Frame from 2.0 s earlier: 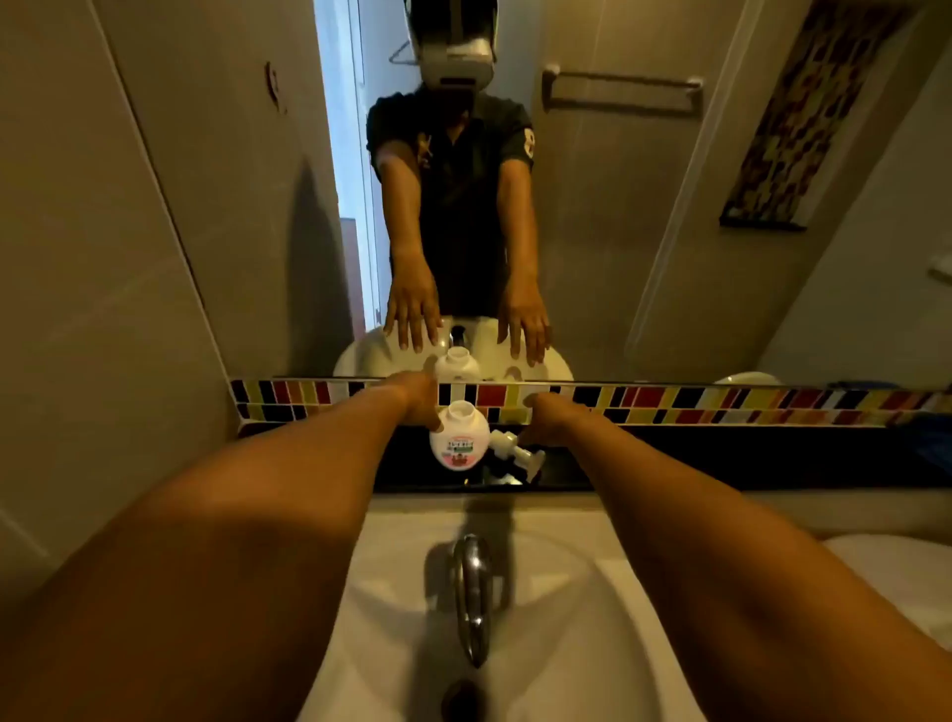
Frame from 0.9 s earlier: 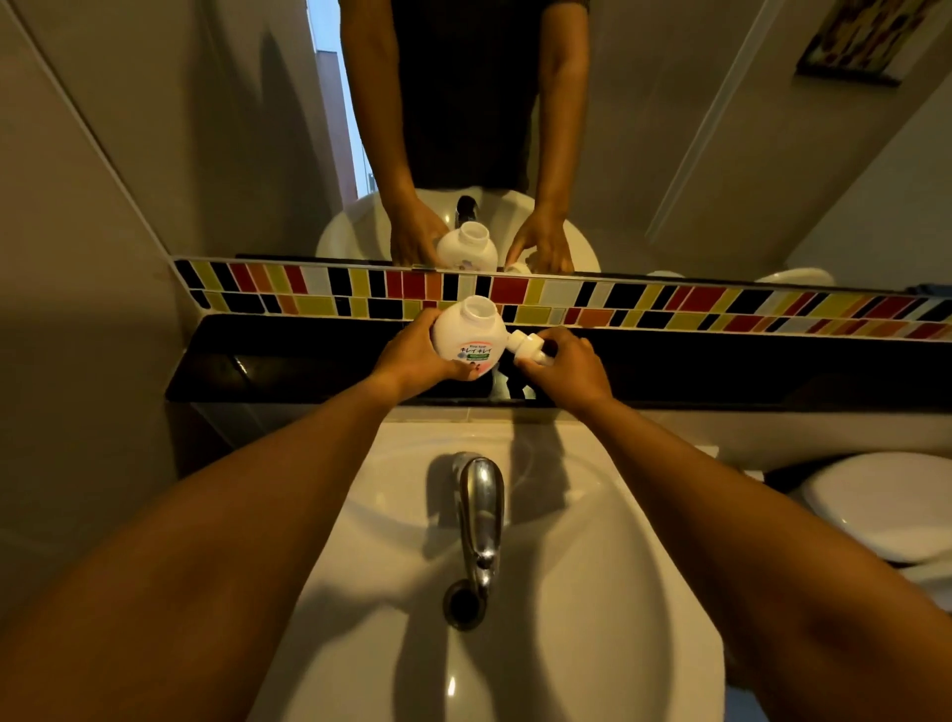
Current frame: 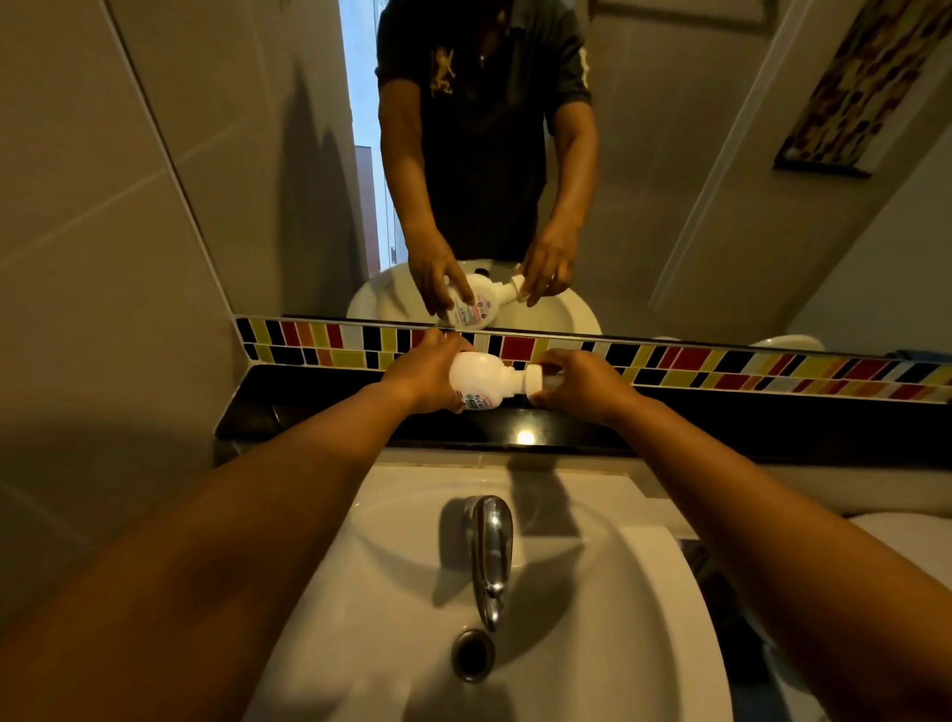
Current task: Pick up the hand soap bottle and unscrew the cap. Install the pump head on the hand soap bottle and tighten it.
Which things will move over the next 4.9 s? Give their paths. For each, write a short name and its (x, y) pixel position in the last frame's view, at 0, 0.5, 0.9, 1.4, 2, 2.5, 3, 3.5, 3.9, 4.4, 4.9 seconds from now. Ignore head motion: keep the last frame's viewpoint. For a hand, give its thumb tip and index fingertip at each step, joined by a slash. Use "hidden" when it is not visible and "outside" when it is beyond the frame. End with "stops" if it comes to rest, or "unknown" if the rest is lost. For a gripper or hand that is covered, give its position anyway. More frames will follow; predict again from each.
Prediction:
white hand soap bottle: (479, 381) (485, 382) (490, 383) (490, 394) (497, 411) (494, 407) (493, 406) (497, 397) (496, 399) (490, 398) (485, 402)
white pump head: (537, 383) (532, 378) (544, 395) (543, 360) (546, 354) (544, 351) (540, 347) (545, 333) (540, 341) (538, 341) (535, 347)
left hand: (463, 412)/(468, 352) (474, 412)/(477, 353) (474, 413)/(486, 351) (483, 420)/(482, 376) (481, 420)/(489, 408) (480, 415)/(488, 402) (481, 415)/(488, 402) (483, 405)/(490, 397) (486, 408)/(492, 395) (479, 408)/(485, 392) (475, 415)/(480, 398)
right hand: (533, 400)/(533, 365) (522, 395)/(523, 361) (526, 368)/(533, 394) (535, 383)/(531, 364) (533, 378)/(523, 375) (531, 374)/(523, 371) (522, 364)/(523, 368) (526, 346)/(528, 354) (528, 340)/(518, 356) (525, 363)/(517, 362) (513, 370)/(507, 370)

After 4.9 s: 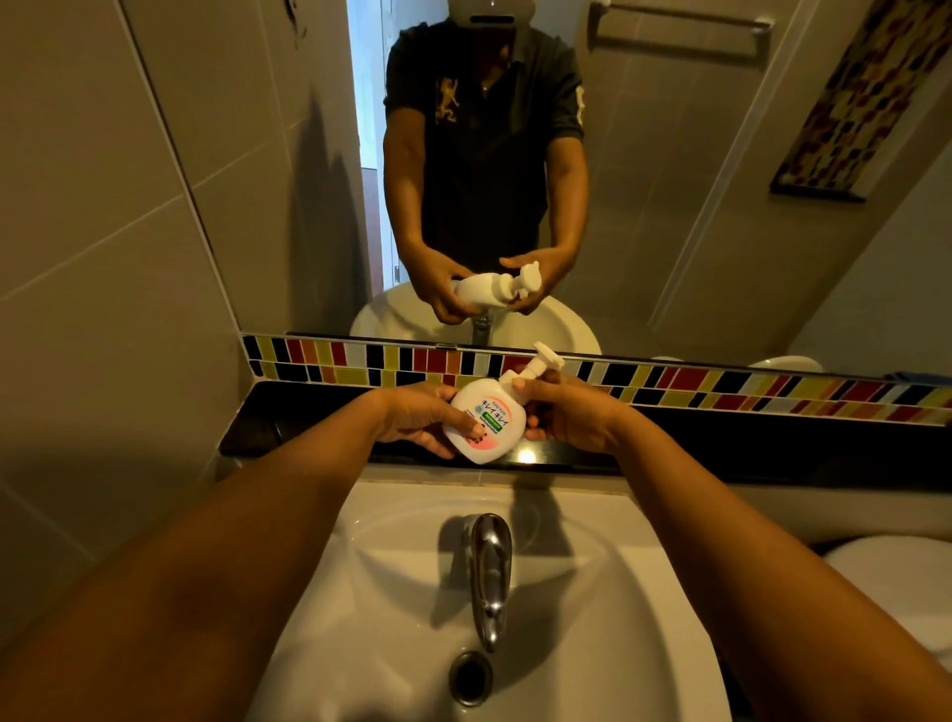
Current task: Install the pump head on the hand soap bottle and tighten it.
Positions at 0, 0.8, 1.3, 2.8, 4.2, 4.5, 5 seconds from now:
white hand soap bottle: (485, 420) (485, 419) (490, 414) (491, 407) (484, 393) stops
white pump head: (534, 366) (535, 368) (540, 364) (535, 351) (499, 336) (504, 348) (487, 359)
left hand: (475, 432)/(480, 415) (475, 433)/(480, 413) (482, 428)/(487, 403) (476, 421)/(484, 402) (488, 414)/(472, 374) (490, 420)/(474, 371) (484, 421)/(466, 379)
right hand: (513, 388)/(507, 388) (507, 383)/(507, 391) (513, 372)/(509, 384) (506, 362)/(505, 367) (501, 397)/(504, 367) (500, 415)/(505, 376) (494, 415)/(498, 375)

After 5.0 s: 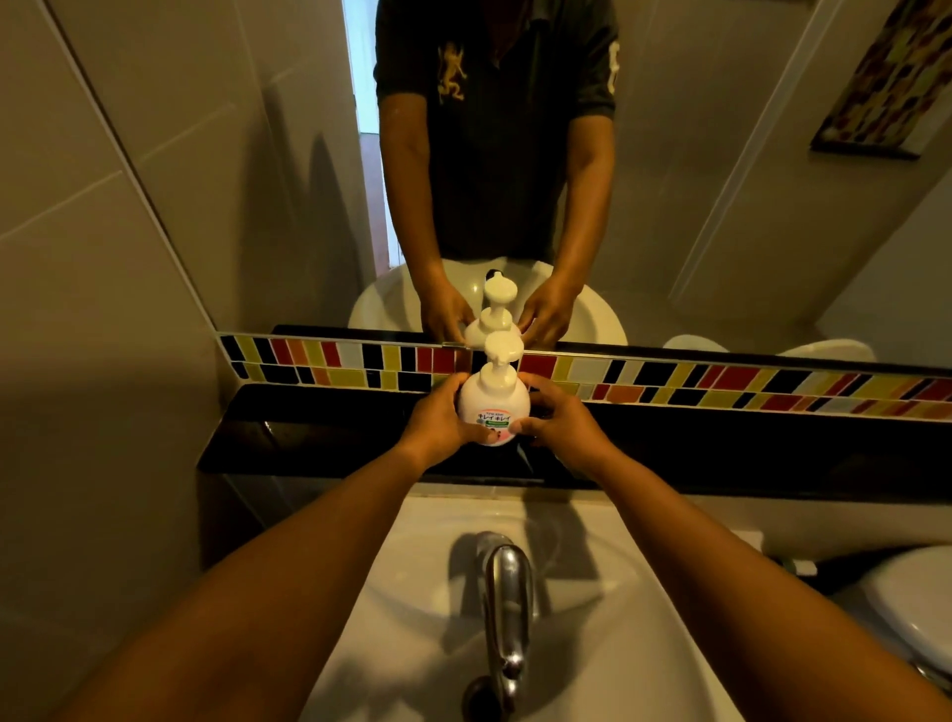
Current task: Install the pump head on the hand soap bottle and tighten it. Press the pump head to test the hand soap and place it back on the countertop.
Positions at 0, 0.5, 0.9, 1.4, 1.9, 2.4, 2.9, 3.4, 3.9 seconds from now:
left hand: (498, 433)/(477, 382) (496, 435)/(477, 384) (498, 435)/(480, 384) (497, 435)/(481, 389) (498, 436)/(478, 388) (503, 434)/(483, 387) (502, 430)/(482, 375) (497, 428)/(479, 381) (464, 421)/(434, 382)
right hand: (509, 425)/(514, 377) (552, 350)/(544, 347) (510, 330)/(489, 341) (508, 333)/(489, 338) (517, 319)/(495, 342) (514, 434)/(527, 381) (518, 426)/(527, 388) (520, 428)/(527, 388) (556, 435)/(566, 404)

